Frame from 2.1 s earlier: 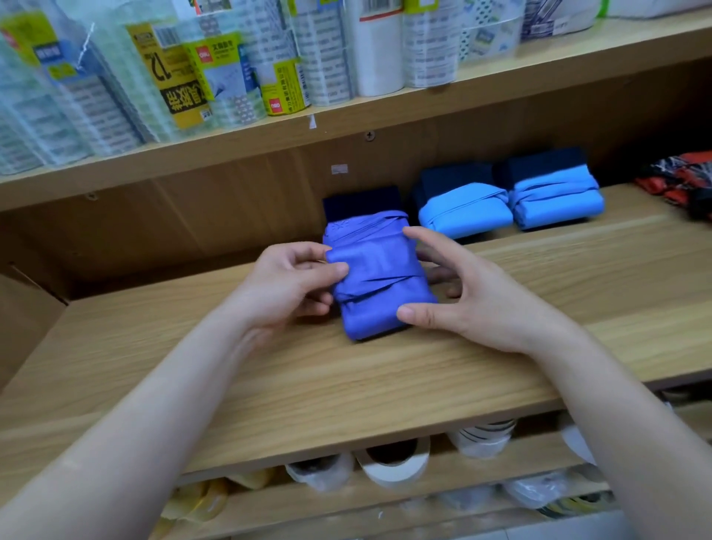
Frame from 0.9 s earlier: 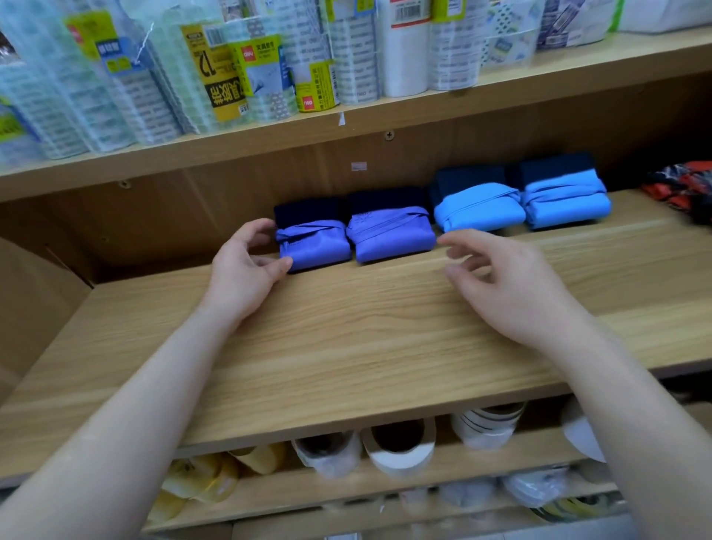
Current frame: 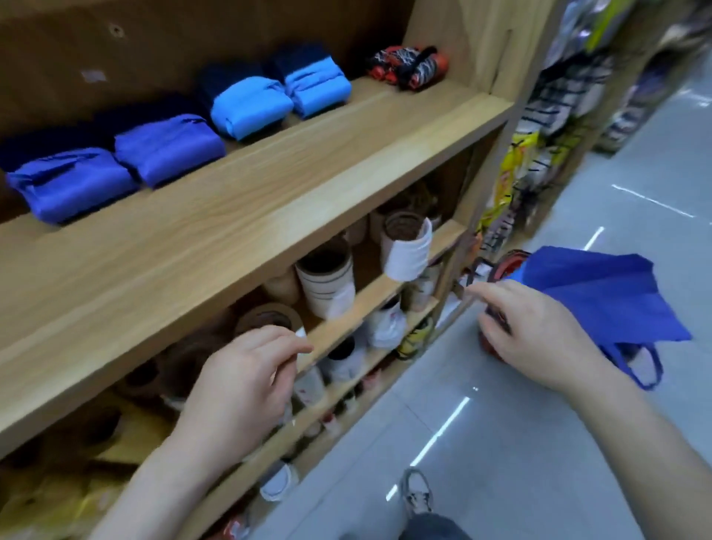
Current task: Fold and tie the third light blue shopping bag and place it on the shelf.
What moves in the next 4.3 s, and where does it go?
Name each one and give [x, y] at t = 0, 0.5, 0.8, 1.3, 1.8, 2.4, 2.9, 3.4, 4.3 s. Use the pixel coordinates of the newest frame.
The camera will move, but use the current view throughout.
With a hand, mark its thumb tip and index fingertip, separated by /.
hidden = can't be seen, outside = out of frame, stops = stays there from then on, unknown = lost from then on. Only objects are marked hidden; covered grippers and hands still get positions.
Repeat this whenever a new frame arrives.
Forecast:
light blue shopping bag: hidden [516, 293] [516, 293] [516, 293] [519, 288] [570, 244] [606, 218] [685, 215] [590, 226]
left hand: [290, 371]/[309, 355] [475, 346]/[481, 343] [538, 314]/[544, 313] [533, 295]/[535, 294] [525, 312]/[513, 310] [552, 250]/[556, 237] [619, 253]/[620, 249] [632, 209]/[627, 174] [547, 264]/[545, 278]
right hand: [481, 315]/[467, 295] [686, 380]/[681, 358] outside [615, 332]/[624, 323] [556, 337]/[564, 326] [563, 301]/[572, 299] [619, 233]/[611, 221] [682, 208]/[661, 209] [587, 186]/[575, 198]

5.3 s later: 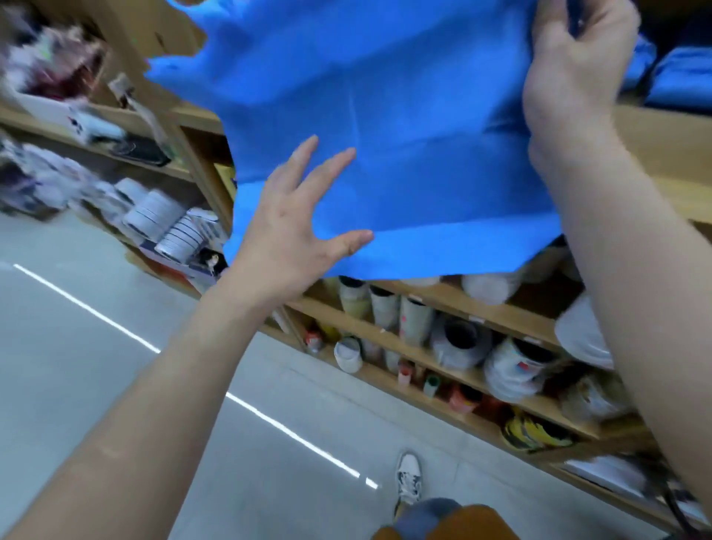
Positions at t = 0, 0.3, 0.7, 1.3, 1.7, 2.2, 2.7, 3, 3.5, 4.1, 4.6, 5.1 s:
light blue shopping bag: [384, 134] [377, 53] [351, 44] [339, 58] [348, 66] [322, 52] [330, 86] [324, 90] [310, 78] [320, 107] [329, 122] [313, 116]
left hand: [368, 233]/[347, 154] [363, 197]/[366, 137] [342, 131]/[354, 122] [254, 86]/[238, 95] [266, 111]/[288, 106] [235, 123]/[249, 102] [238, 76]/[229, 82] [235, 93]/[222, 72] [222, 118]/[240, 97] [217, 73]/[212, 86] [297, 110]/[324, 101] [274, 126]/[301, 101]
right hand: outside/[548, 17] outside [373, 71]/[381, 53] [439, 111]/[454, 110] [437, 138]/[418, 114] [395, 125]/[406, 117] [452, 105]/[470, 109] [450, 111]/[491, 88] [389, 156]/[392, 122] [444, 87]/[485, 82] [436, 101]/[475, 113] [389, 41]/[405, 8]

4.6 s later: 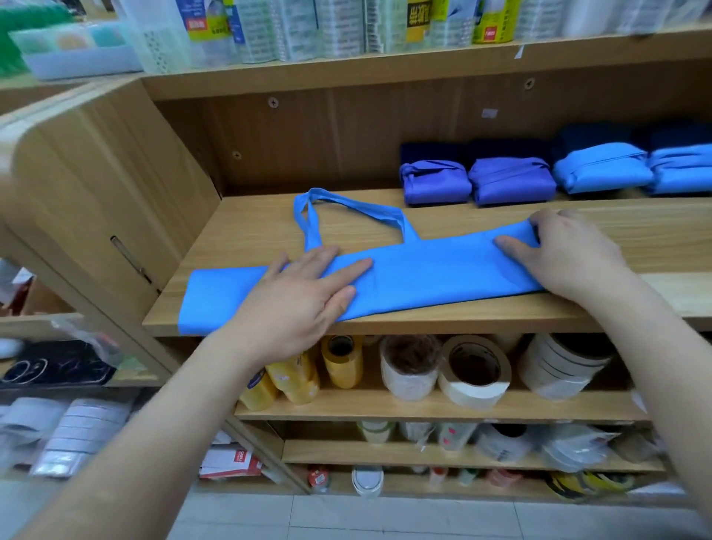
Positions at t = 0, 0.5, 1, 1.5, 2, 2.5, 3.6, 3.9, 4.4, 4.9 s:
light blue shopping bag: [373, 278] [389, 294] [381, 303] [351, 303] [311, 213] [339, 224] [363, 250] [367, 242] [370, 250] [387, 247]
left hand: [353, 287]/[366, 260] [350, 325]/[354, 274] [370, 261]/[380, 244] [323, 261]/[329, 216] [305, 262]/[309, 248] [328, 248]/[301, 200] [339, 262]/[353, 246] [347, 242]/[344, 227] [367, 261]/[366, 224] [359, 274]/[375, 221]
right hand: [495, 234]/[531, 235] [455, 195]/[480, 166] [417, 154]/[408, 87] [408, 269]/[360, 257] [371, 287]/[360, 256] [362, 256]/[370, 214] [369, 226]/[365, 205] [398, 169]/[367, 200] [413, 206]/[399, 202] [350, 238]/[399, 223]

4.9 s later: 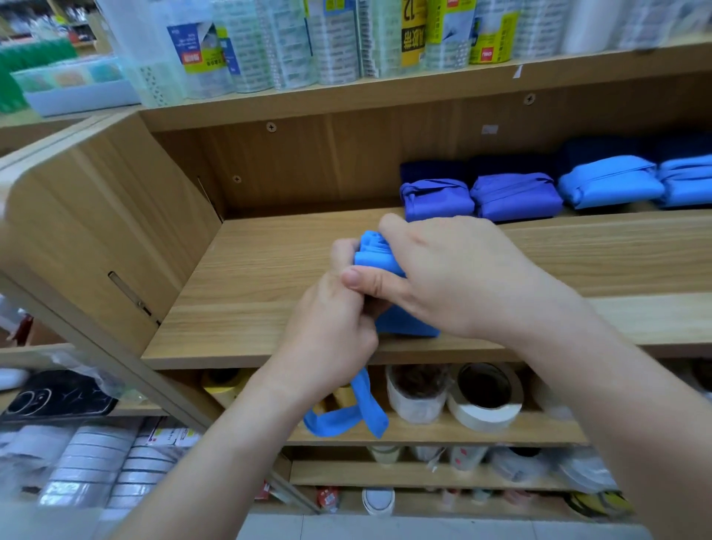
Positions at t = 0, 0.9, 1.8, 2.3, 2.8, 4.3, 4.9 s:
light blue shopping bag: [387, 278] [498, 294] [506, 297] [487, 326] [509, 345] [454, 257] [465, 254]
left hand: [359, 304]/[374, 249] [327, 261]/[315, 223] [347, 226]/[398, 179] [361, 176]/[405, 179] [354, 267]/[401, 154] [407, 209]/[429, 189] [390, 259]/[424, 248]
right hand: [346, 276]/[398, 254] [458, 254]/[474, 243] [460, 239]/[470, 257] [431, 290]/[396, 283] [432, 315]/[426, 334] [471, 269]/[440, 232] [473, 252]/[475, 205]

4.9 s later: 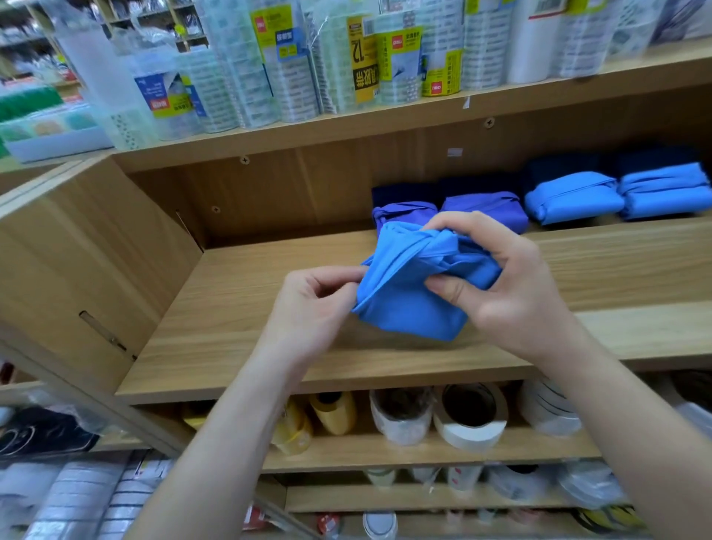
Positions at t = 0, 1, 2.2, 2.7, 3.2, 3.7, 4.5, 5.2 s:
light blue shopping bag: [421, 281] [431, 285] [409, 314] [408, 311] [399, 299] [426, 305] [532, 306] outside
left hand: [353, 286]/[382, 275] [406, 291]/[392, 321] [447, 345]/[424, 290] [406, 298]/[393, 270] [419, 300]/[379, 248] [398, 284]/[409, 263] [505, 296]/[507, 247] [691, 214]/[689, 212]
right hand: [425, 279]/[422, 234] [433, 260]/[438, 241] [441, 229]/[457, 283] [434, 242]/[448, 294] [452, 263]/[425, 262] [441, 294]/[448, 246] [549, 347]/[575, 300] outside

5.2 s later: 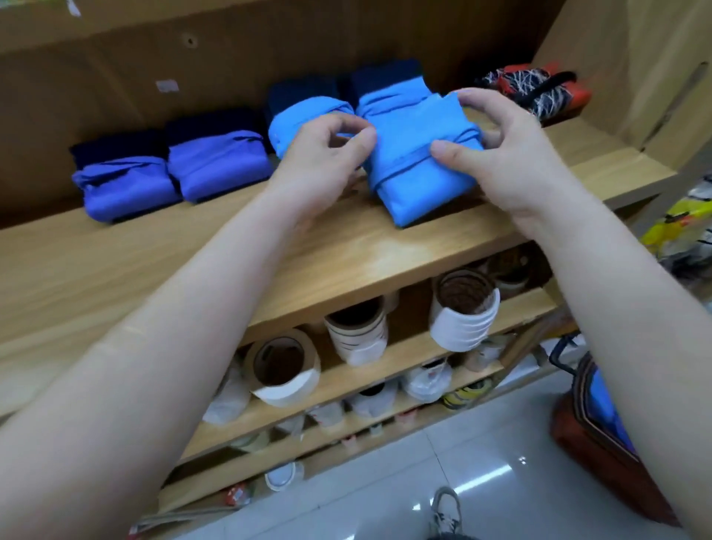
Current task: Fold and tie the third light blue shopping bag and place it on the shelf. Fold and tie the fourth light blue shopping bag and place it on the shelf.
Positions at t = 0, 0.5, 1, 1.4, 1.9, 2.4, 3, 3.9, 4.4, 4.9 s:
light blue shopping bag: [421, 158] [442, 138] [437, 140] [442, 135] [442, 135] hidden hidden hidden hidden hidden
light blue shopping bag: [606, 406] [606, 406] [606, 406] [606, 406] [606, 406] [606, 406] [606, 406] [667, 392] outside outside
left hand: [379, 134]/[378, 133] [422, 149]/[393, 118] [428, 157]/[403, 95] [403, 127]/[393, 92] [518, 284]/[541, 281] [562, 402]/[556, 412] [632, 422]/[639, 422] [662, 404]/[673, 404] [688, 402]/outside outside
right hand: [430, 152]/[444, 102] [446, 118]/[456, 83] [436, 152]/[434, 91] [483, 118]/[480, 80] [640, 256]/[627, 243] outside outside [702, 423]/[699, 438] outside outside

